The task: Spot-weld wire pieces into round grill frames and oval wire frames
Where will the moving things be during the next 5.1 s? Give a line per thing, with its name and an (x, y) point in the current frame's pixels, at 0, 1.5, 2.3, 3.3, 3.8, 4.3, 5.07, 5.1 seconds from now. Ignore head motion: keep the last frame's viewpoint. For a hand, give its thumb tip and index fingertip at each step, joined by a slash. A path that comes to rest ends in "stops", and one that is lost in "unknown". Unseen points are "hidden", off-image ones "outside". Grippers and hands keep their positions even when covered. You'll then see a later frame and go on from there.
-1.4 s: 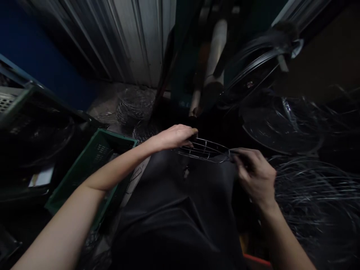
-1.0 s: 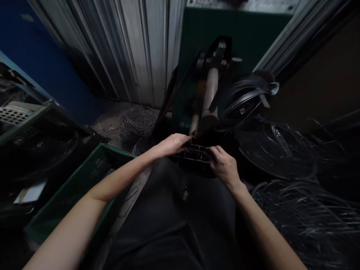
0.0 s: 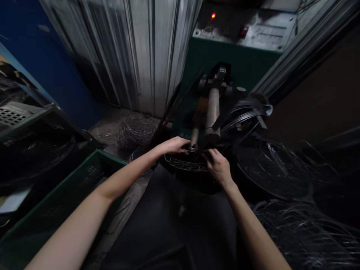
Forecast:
oval wire frame: (187, 161) (186, 175) (189, 161) (193, 169) (200, 182) (199, 175) (197, 170) (197, 170)
left hand: (189, 154)/(190, 149) (183, 169)/(184, 165) (192, 155)/(191, 150) (183, 162)/(184, 154) (193, 169)/(194, 167) (192, 168)/(192, 164) (188, 163)/(188, 158) (189, 163)/(188, 158)
right hand: (204, 154)/(203, 155) (196, 174)/(195, 174) (204, 155)/(203, 155) (213, 171)/(211, 170) (206, 174)/(202, 172) (208, 176)/(205, 172) (206, 173)/(201, 161) (206, 172)/(201, 162)

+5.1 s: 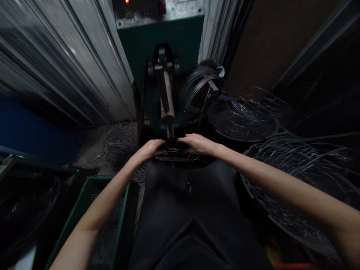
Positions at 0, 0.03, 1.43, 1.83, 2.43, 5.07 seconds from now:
oval wire frame: (177, 154) (176, 154) (173, 144) (173, 149) (171, 148) hidden
left hand: (167, 152)/(166, 148) (167, 152)/(166, 148) (166, 141)/(163, 130) (158, 142)/(156, 135) (163, 140)/(163, 136) (121, 180)/(118, 179)
right hand: (184, 153)/(177, 145) (184, 153)/(178, 146) (196, 133)/(188, 132) (192, 139)/(188, 141) (184, 135)/(182, 138) (191, 195)/(184, 191)

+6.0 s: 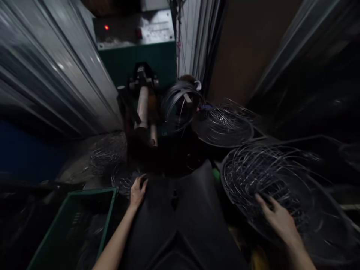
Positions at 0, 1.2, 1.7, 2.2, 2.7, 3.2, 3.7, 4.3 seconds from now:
round wire grill frame: hidden (140, 196) (106, 177) (134, 171) (130, 173) (128, 171) (128, 169) (133, 170)
left hand: (145, 179)/(144, 174) (125, 201)/(129, 187) (108, 177)/(118, 163) (125, 167)/(131, 158) (118, 164)/(127, 156) (117, 161)/(125, 153) (117, 160)/(125, 152) (119, 163)/(127, 154)
right hand: (254, 188)/(257, 190) (150, 201)/(129, 196) (102, 176)/(83, 174) (173, 154)/(174, 145) (142, 144)/(146, 142) (139, 142)/(145, 142) (139, 142)/(145, 141) (141, 144)/(148, 144)

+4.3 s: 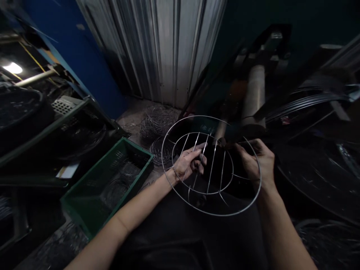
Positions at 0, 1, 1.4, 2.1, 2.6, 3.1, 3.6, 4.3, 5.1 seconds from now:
round wire grill frame: (207, 164) (205, 169) (201, 167) (198, 168) (201, 164) (201, 163) (203, 160) (198, 158) (200, 153)
left hand: (201, 149)/(207, 143) (197, 160)/(205, 154) (199, 159)/(205, 151) (198, 156)/(202, 149) (201, 151)/(205, 145) (201, 149)/(206, 144) (203, 146)/(207, 140) (200, 146)/(205, 146) (198, 142)/(204, 141)
right hand: (234, 144)/(240, 148) (236, 195)/(241, 184) (240, 193)/(237, 184) (247, 182)/(246, 170) (238, 145)/(238, 144) (236, 144)/(238, 145) (238, 140)/(239, 141) (247, 180)/(249, 164) (239, 144)/(239, 143)

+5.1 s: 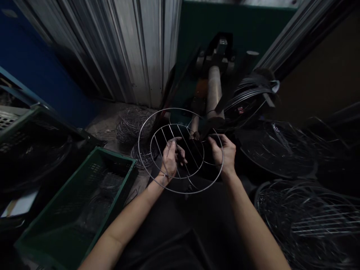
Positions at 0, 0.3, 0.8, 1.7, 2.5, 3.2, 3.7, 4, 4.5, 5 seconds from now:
left hand: (175, 141)/(181, 139) (175, 139)/(181, 137) (178, 139)/(178, 145) (180, 144)/(179, 147) (178, 140)/(178, 144) (179, 147)/(180, 140) (185, 148)/(191, 143) (188, 147)/(188, 142) (184, 143)/(186, 140) (182, 141)/(188, 139)
right hand: (209, 137)/(209, 136) (208, 135)/(211, 136) (220, 166)/(222, 153) (211, 130)/(210, 129) (207, 137)/(209, 138) (214, 156)/(216, 146) (217, 153)/(218, 151) (210, 140)/(212, 140) (206, 134)/(208, 136) (206, 134)/(207, 134)

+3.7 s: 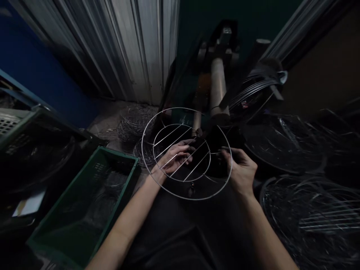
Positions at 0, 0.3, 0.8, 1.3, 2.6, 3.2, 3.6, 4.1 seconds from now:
round wire grill frame: (184, 153) (184, 155) (181, 152) (179, 150) (181, 147) (178, 143) (182, 144) (183, 148)
left hand: (188, 146)/(193, 140) (190, 145)/(191, 140) (186, 141)/(188, 137) (184, 139)/(190, 137) (185, 131)/(186, 133) (181, 130)/(181, 132) (183, 131)/(184, 134) (183, 134)/(184, 135)
right hand: (221, 150)/(222, 148) (213, 137)/(215, 137) (209, 130)/(211, 133) (209, 130)/(210, 131) (210, 131)/(213, 129) (207, 170)/(210, 167) (214, 141)/(216, 141) (212, 136)/(215, 137)

